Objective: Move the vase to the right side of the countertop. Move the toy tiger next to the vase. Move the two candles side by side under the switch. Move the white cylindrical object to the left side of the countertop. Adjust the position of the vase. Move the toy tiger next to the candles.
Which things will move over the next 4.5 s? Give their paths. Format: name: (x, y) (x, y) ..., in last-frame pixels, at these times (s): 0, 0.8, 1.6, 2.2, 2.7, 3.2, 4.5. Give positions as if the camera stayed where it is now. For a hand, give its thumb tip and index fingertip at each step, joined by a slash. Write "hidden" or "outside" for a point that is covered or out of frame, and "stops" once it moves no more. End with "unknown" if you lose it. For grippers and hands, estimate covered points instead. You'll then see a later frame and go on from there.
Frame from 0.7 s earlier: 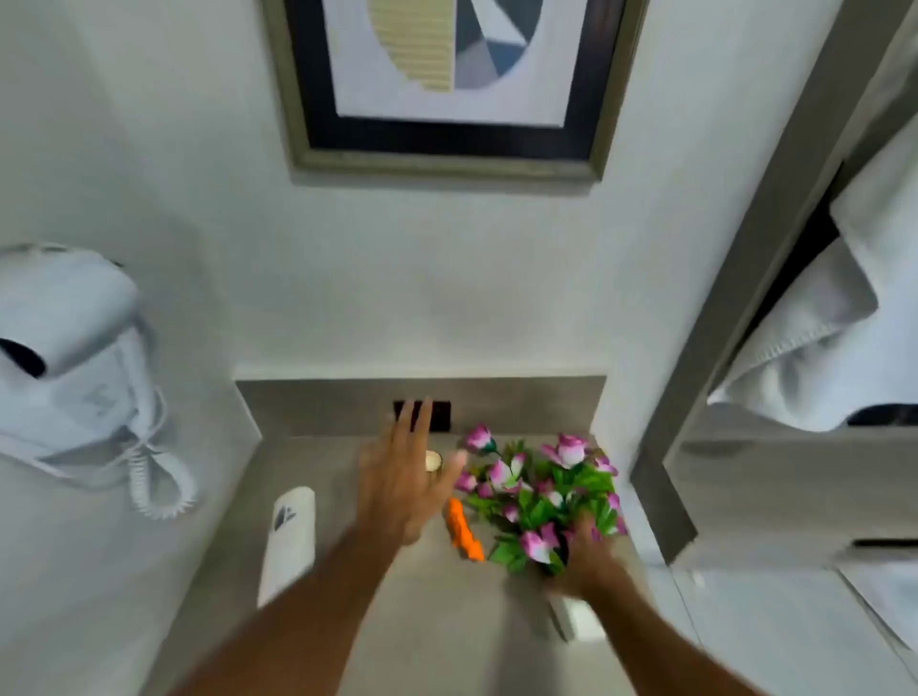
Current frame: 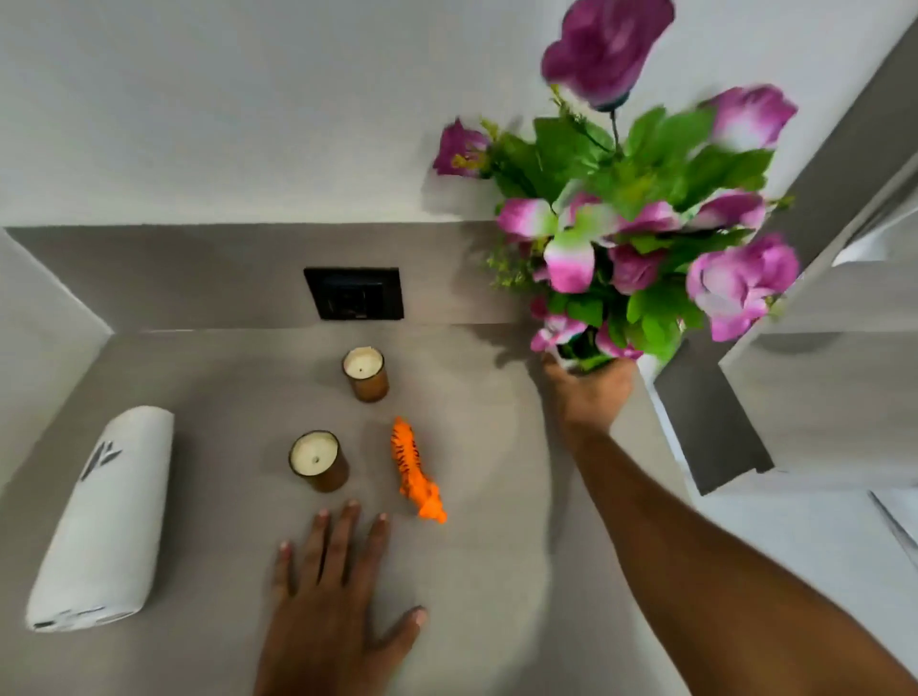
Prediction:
white vase with pink flowers: (617, 251) (579, 277) (579, 277) (579, 277) (579, 277) (579, 268) (618, 294)
orange toy tiger: (415, 471) (479, 354) (486, 357) (486, 357) (486, 357) (486, 357) (505, 340)
white cylindrical air freshener: (106, 517) (106, 517) (106, 517) (31, 331) (169, 417) stops
left hand: (419, 630)/(382, 538) (351, 632)/(327, 547) (203, 435)/(97, 385) (148, 362)/(29, 359) (447, 494)/(431, 454) (554, 334)/(558, 342) (456, 509)/(423, 440)
right hand: (540, 342)/(582, 342) (470, 372)/(487, 343) (270, 493)/(281, 446) (211, 521)/(245, 444) (561, 445)/(558, 445) (631, 334)/(619, 369) (482, 368)/(511, 336)

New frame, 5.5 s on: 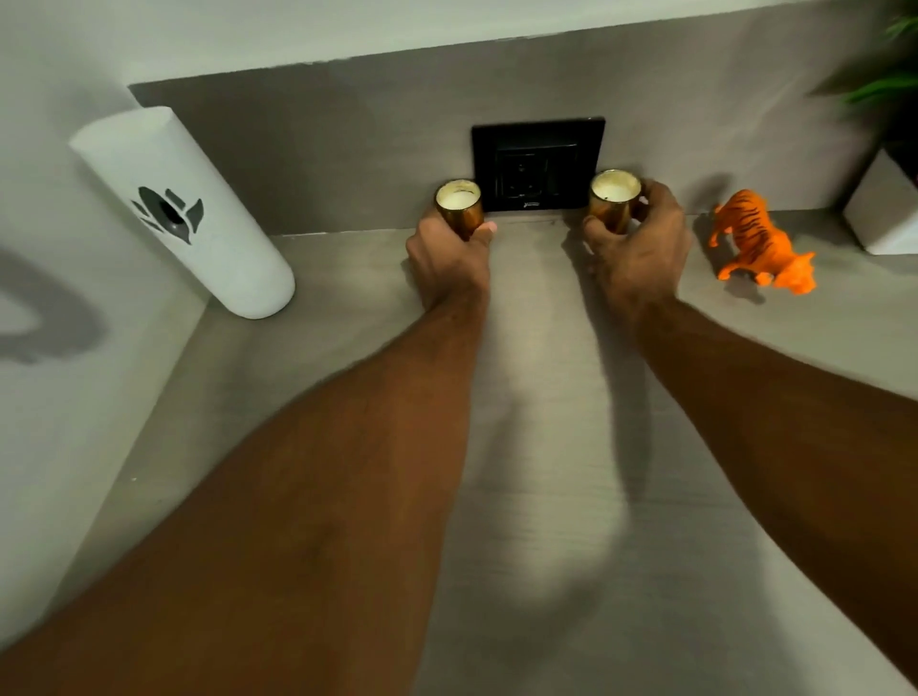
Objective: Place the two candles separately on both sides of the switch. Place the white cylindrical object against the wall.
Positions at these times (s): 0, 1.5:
gold glass candle: (614, 199) (595, 204)
white cylindrical air freshener: (189, 215) (181, 172)
left hand: (493, 220)/(445, 220) (296, 222)/(168, 239)
right hand: (588, 221)/(632, 180) (376, 322)/(380, 272)

